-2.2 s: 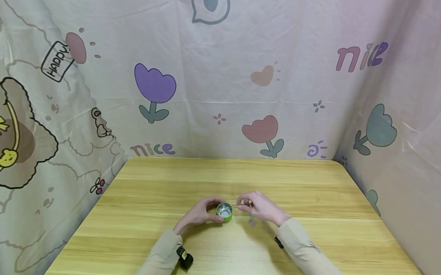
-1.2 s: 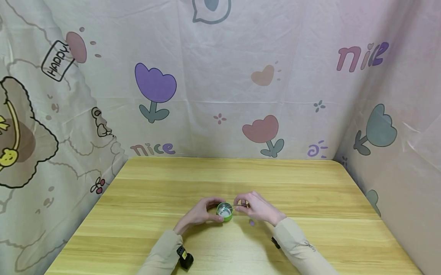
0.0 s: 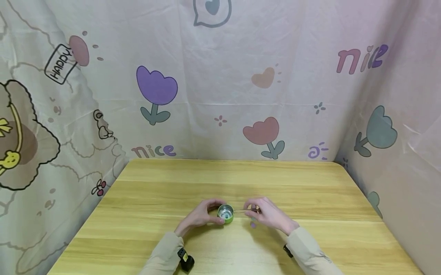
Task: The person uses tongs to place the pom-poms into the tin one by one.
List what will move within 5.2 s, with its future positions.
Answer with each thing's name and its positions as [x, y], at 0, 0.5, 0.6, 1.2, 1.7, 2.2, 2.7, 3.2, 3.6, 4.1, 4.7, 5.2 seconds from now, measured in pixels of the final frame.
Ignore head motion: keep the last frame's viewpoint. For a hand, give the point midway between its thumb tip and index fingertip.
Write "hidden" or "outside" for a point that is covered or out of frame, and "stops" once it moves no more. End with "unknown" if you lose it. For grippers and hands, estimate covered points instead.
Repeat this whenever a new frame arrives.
metal tongs: [246, 210] [260, 211] [263, 212] [276, 212] [280, 209] [274, 206] [272, 206] [272, 206] [272, 206] [272, 206] [267, 205] [257, 206]
small green pom-pom: hidden hidden hidden [261, 205] [261, 205] [261, 205] [261, 205] [261, 205] [261, 206] [261, 206] [255, 204] [245, 204]
right hand: [241, 216] [253, 217] [256, 217] [268, 217] [272, 212] [269, 210] [267, 209] [267, 210] [266, 210] [267, 210] [261, 209] [251, 209]

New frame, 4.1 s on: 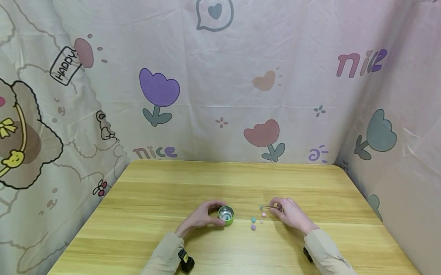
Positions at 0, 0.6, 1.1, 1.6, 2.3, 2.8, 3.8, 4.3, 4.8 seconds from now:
metal tongs: [272, 208] [267, 207] [257, 207] [248, 207] [240, 207] [241, 208] [250, 210] [260, 213] [269, 215]
small green pom-pom: [261, 207] [255, 205] [246, 205] [236, 207] [229, 208] hidden hidden hidden hidden
right hand: [267, 212] [261, 211] [252, 211] [242, 211] [236, 214] [237, 214] [244, 216] [253, 218] [262, 221]

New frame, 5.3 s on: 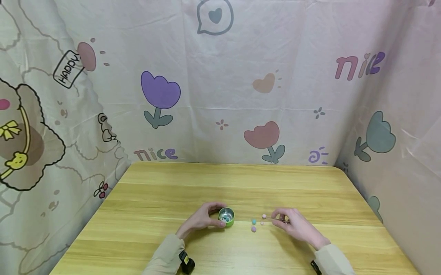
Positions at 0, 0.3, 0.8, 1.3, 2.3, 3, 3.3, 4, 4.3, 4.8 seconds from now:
metal tongs: [275, 218] [275, 221] [275, 222] [274, 222] [274, 222] [274, 222] [274, 222] [268, 219] [261, 217] [253, 214]
small pale pink pom-pom: [262, 223] [262, 223] [262, 223] [262, 223] [262, 223] [262, 223] [262, 221] [256, 218] [249, 217] [241, 214]
right hand: [269, 224] [269, 226] [268, 227] [269, 227] [268, 227] [269, 227] [269, 227] [263, 223] [257, 222] [248, 219]

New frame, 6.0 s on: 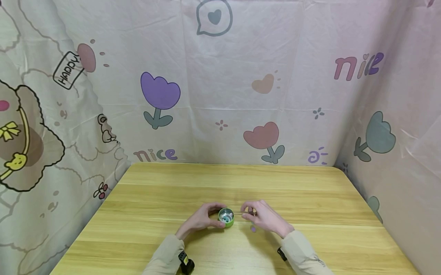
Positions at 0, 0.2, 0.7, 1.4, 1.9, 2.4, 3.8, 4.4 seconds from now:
metal tongs: [242, 212] [242, 212] [242, 212] [246, 213] [253, 215] [265, 214] [277, 216] [276, 217]
right hand: [238, 218] [237, 218] [237, 219] [240, 220] [248, 222] [259, 220] [272, 221] [271, 222]

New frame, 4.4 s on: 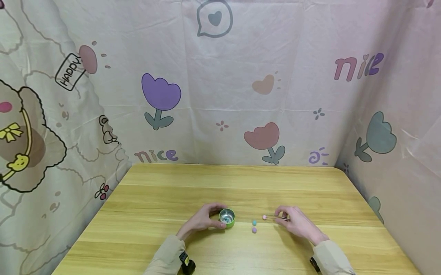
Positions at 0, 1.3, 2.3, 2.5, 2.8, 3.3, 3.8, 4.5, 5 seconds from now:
metal tongs: [277, 217] [275, 216] [264, 212] [261, 211] [255, 210] [248, 210] [243, 211] [243, 211] [247, 212]
large pink pom-pom: [265, 218] [263, 215] [251, 210] [249, 210] [243, 210] [235, 210] [230, 211] hidden hidden
right hand: [272, 222] [271, 221] [259, 216] [256, 215] [250, 215] [242, 215] [238, 216] [238, 216] [242, 218]

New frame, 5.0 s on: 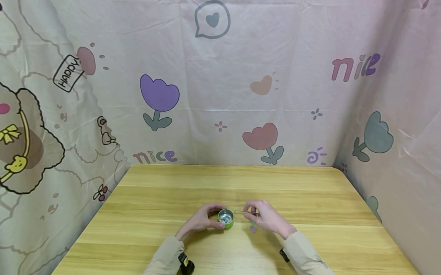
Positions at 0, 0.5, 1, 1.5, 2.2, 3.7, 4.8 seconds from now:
metal tongs: [245, 212] [252, 215] [258, 217] [262, 218] [265, 219] stops
right hand: [240, 218] [247, 220] [251, 223] [255, 223] [258, 225] [262, 227] [262, 224]

